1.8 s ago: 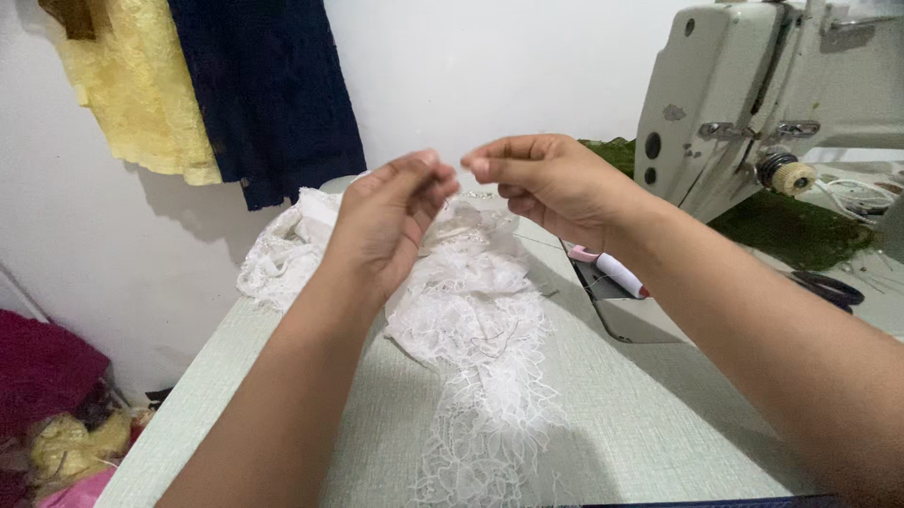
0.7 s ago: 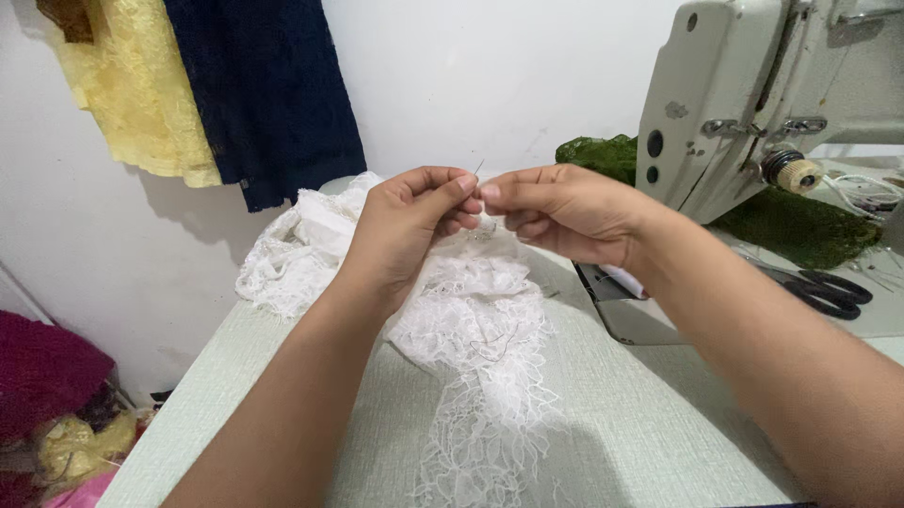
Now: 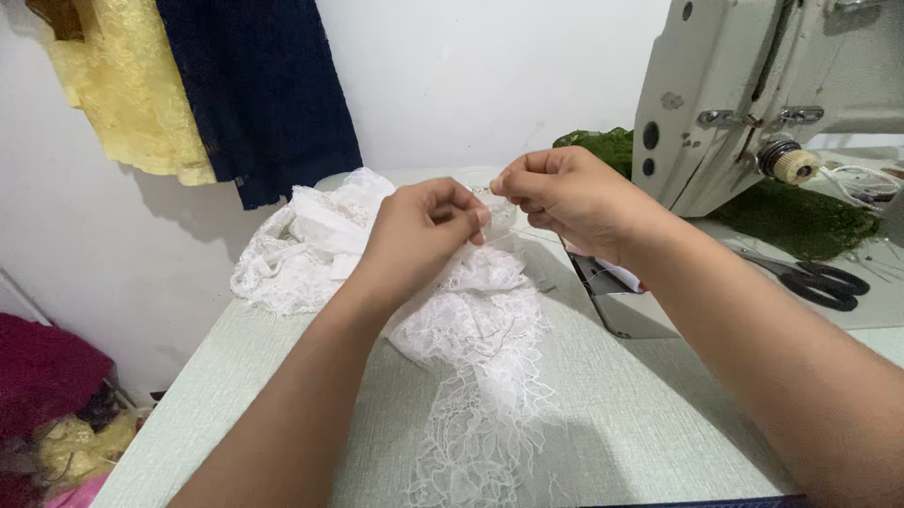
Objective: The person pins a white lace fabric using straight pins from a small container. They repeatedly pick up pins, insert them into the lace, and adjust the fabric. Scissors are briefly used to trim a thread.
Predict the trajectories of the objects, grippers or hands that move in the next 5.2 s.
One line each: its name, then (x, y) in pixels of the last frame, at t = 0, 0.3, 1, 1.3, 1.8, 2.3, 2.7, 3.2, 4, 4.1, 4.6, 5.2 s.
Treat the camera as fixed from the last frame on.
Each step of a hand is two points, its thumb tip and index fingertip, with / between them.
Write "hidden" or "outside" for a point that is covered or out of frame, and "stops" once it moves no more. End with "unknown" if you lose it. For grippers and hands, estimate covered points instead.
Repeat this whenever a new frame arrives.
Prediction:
white lace garment: (445, 285) (445, 285) (445, 285) (445, 285) (445, 285) (445, 285) (445, 285) (448, 283) (452, 283) (451, 282) (447, 273) (445, 265)
left hand: (478, 216)/(478, 225) (479, 204)/(483, 209) (465, 189)/(477, 201) (462, 190)/(476, 205) (464, 196)/(478, 212) (401, 164)/(408, 174) (409, 175)/(410, 182) (415, 212)/(409, 262) (433, 182)/(460, 241) (412, 180)/(436, 212) (339, 126)/(377, 131) (350, 118)/(359, 120)
right hand: (495, 182)/(494, 198) (500, 194)/(495, 209) (485, 182)/(480, 189) (481, 190)/(475, 192) (481, 181)/(474, 201) (581, 161)/(562, 161) (588, 170)/(566, 168) (489, 240)/(496, 217) (479, 196)/(481, 193) (472, 214)/(477, 211) (449, 228)/(447, 228) (468, 211)/(534, 144)

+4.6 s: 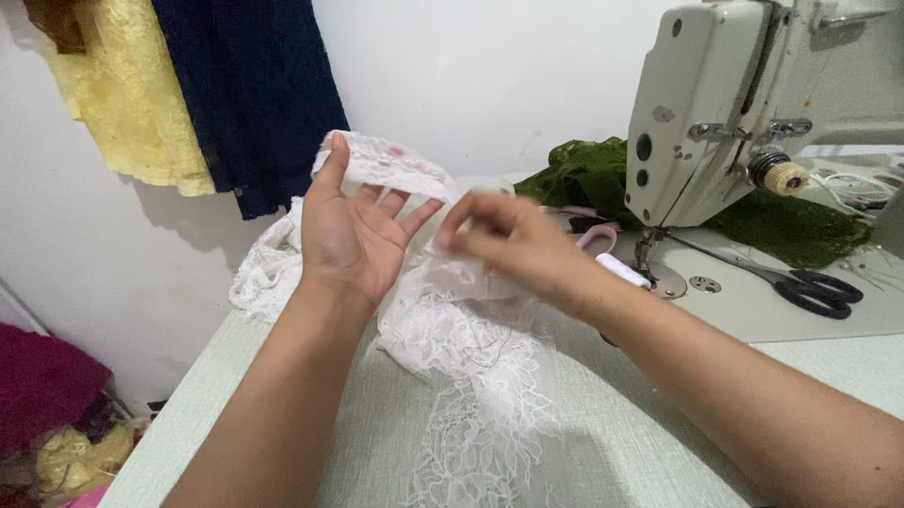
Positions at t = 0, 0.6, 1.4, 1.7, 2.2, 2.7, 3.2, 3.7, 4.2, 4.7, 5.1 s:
left hand: (334, 140)/(373, 143) (345, 132)/(355, 133) (405, 193)/(330, 143) (383, 164)/(305, 128) (366, 182)/(290, 148) (402, 174)/(399, 184) (420, 163)/(426, 181) (382, 198)/(396, 191) (366, 169)/(393, 140) (346, 184)/(342, 182) (393, 211)/(396, 221)
right hand: (443, 239)/(442, 238) (462, 221)/(527, 155) (465, 234)/(470, 184) (484, 222)/(509, 215) (490, 219)/(495, 213) (507, 174)/(534, 177) (486, 214)/(508, 206) (486, 222)/(495, 191) (489, 244)/(467, 205) (528, 174)/(538, 171) (519, 251)/(518, 223)

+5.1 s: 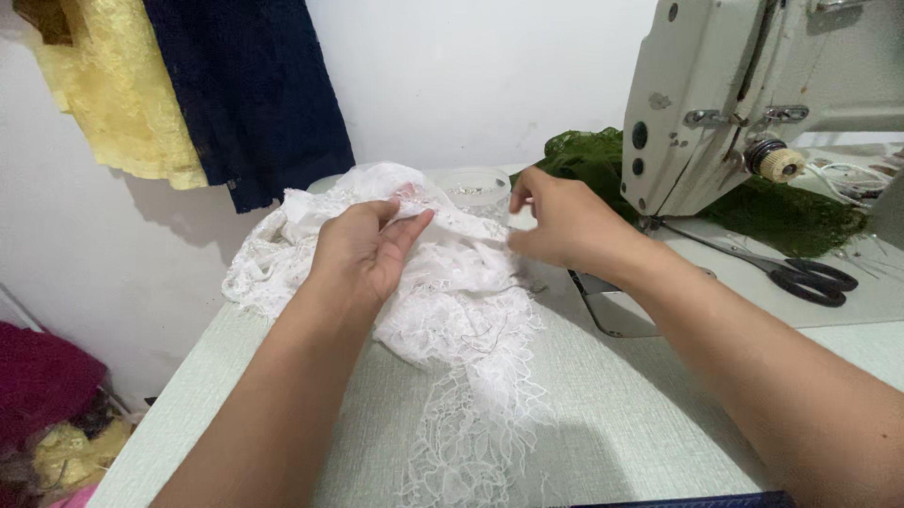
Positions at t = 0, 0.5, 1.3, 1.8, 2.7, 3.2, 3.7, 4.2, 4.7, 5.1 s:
left hand: (390, 202)/(393, 213) (367, 178)/(373, 174) (375, 172)/(397, 165) (378, 159)/(407, 147) (370, 151)/(399, 145) (339, 161)/(367, 153) (345, 165)/(375, 150) (370, 148)/(379, 160) (349, 144)/(395, 124) (345, 152)/(396, 138)
right hand: (517, 242)/(516, 214) (447, 244)/(425, 257) (456, 220)/(439, 216) (466, 198)/(464, 197) (475, 202)/(470, 199) (500, 195)/(531, 165) (507, 194)/(521, 169) (474, 222)/(454, 217) (447, 248)/(441, 199) (469, 230)/(497, 161)

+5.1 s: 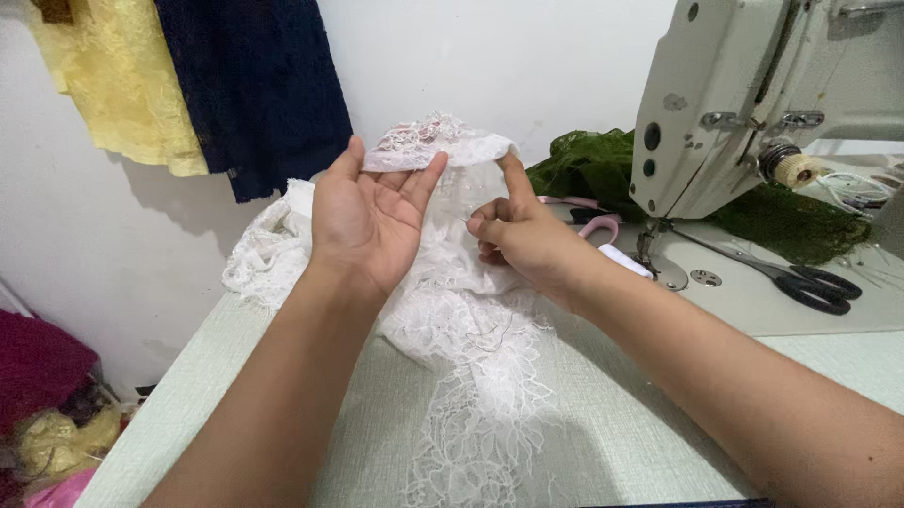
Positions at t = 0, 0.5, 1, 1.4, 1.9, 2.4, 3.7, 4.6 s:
sewing needle with white thread: hidden hidden hidden hidden hidden hidden (427, 170) outside
left hand: (352, 143)/(403, 130) (380, 151)/(407, 153) (372, 149)/(421, 128) (367, 148)/(425, 129) (366, 145)/(418, 132) (365, 156)/(416, 135) (397, 153)/(416, 156) (380, 161)/(395, 166)
right hand: (475, 226)/(504, 157) (450, 221)/(434, 223) (464, 189)/(460, 191) (469, 190)/(467, 191) (469, 194)/(461, 190) (467, 193)/(468, 192) (426, 171)/(420, 161) outside

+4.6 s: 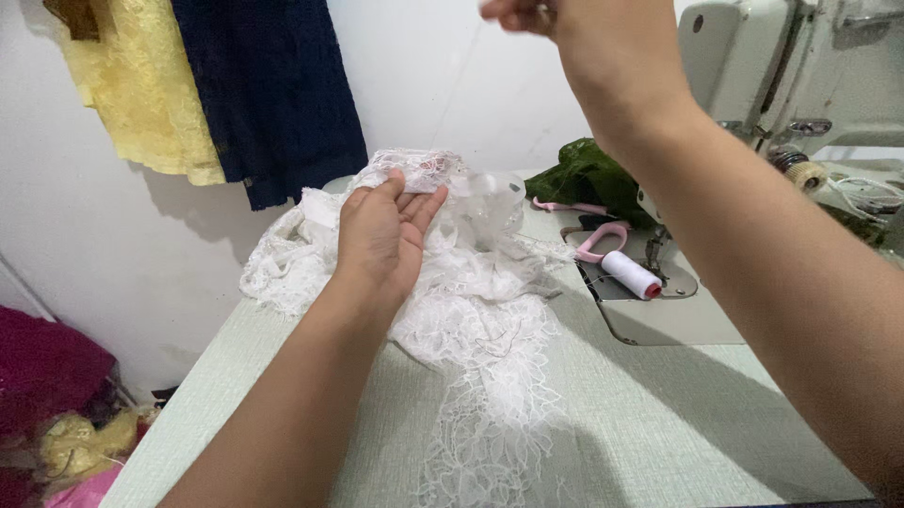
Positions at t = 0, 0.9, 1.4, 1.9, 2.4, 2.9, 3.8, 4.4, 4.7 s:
sewing needle with white thread: (487, 13) hidden hidden hidden hidden (426, 182) (434, 188) (451, 185) (457, 187)
left hand: (394, 170)/(408, 176) (395, 195)/(406, 208) (386, 200)/(400, 207) (389, 201)/(400, 204) (384, 194)/(400, 202) (371, 177)/(398, 173) (395, 163)/(428, 166) (429, 171)/(452, 186) (438, 170)/(465, 188)
right hand: outside (495, 206)/(510, 187) (477, 199)/(477, 192) (481, 207)/(495, 195) (476, 179)/(468, 173) (439, 182)/(430, 179) (443, 196)/(437, 190) (463, 189)/(450, 182) (469, 192)/(456, 190)

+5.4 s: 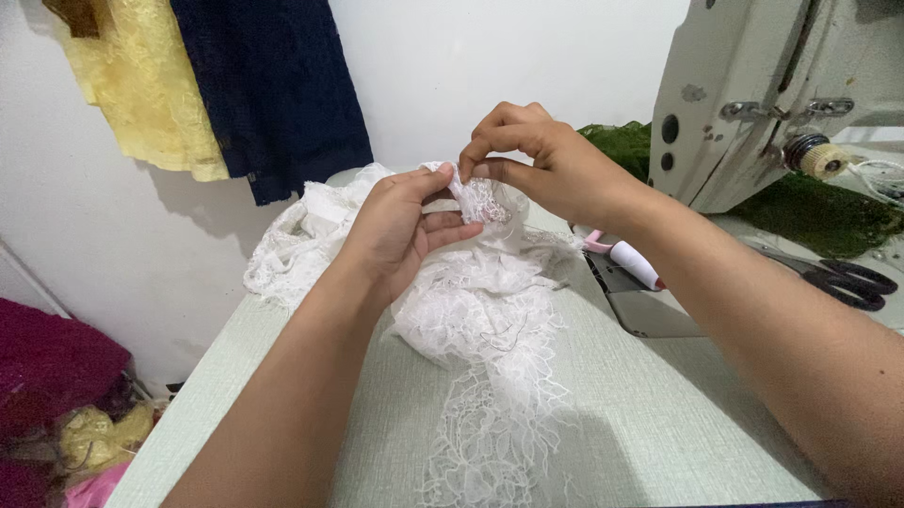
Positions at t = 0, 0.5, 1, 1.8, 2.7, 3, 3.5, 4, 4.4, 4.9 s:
sewing needle with white thread: (468, 178) (470, 176) (455, 172) (452, 159) (418, 236) (436, 282) hidden hidden hidden hidden
left hand: (442, 164)/(471, 183) (449, 163)/(475, 183) (446, 155)/(473, 172) (422, 147)/(448, 154) (375, 146)/(384, 148) (360, 154)/(375, 149) (391, 168)/(395, 165) (398, 179)/(406, 185) (393, 177)/(403, 184) (389, 173)/(402, 177)
right hand: (470, 176)/(462, 182) (472, 168)/(466, 180) (466, 175)/(460, 174) (457, 169)/(453, 134) (431, 236)/(429, 236) (438, 280)/(440, 285) (466, 146)/(456, 134) (505, 187)/(509, 174) (477, 193)/(493, 180) (479, 173)/(476, 163)

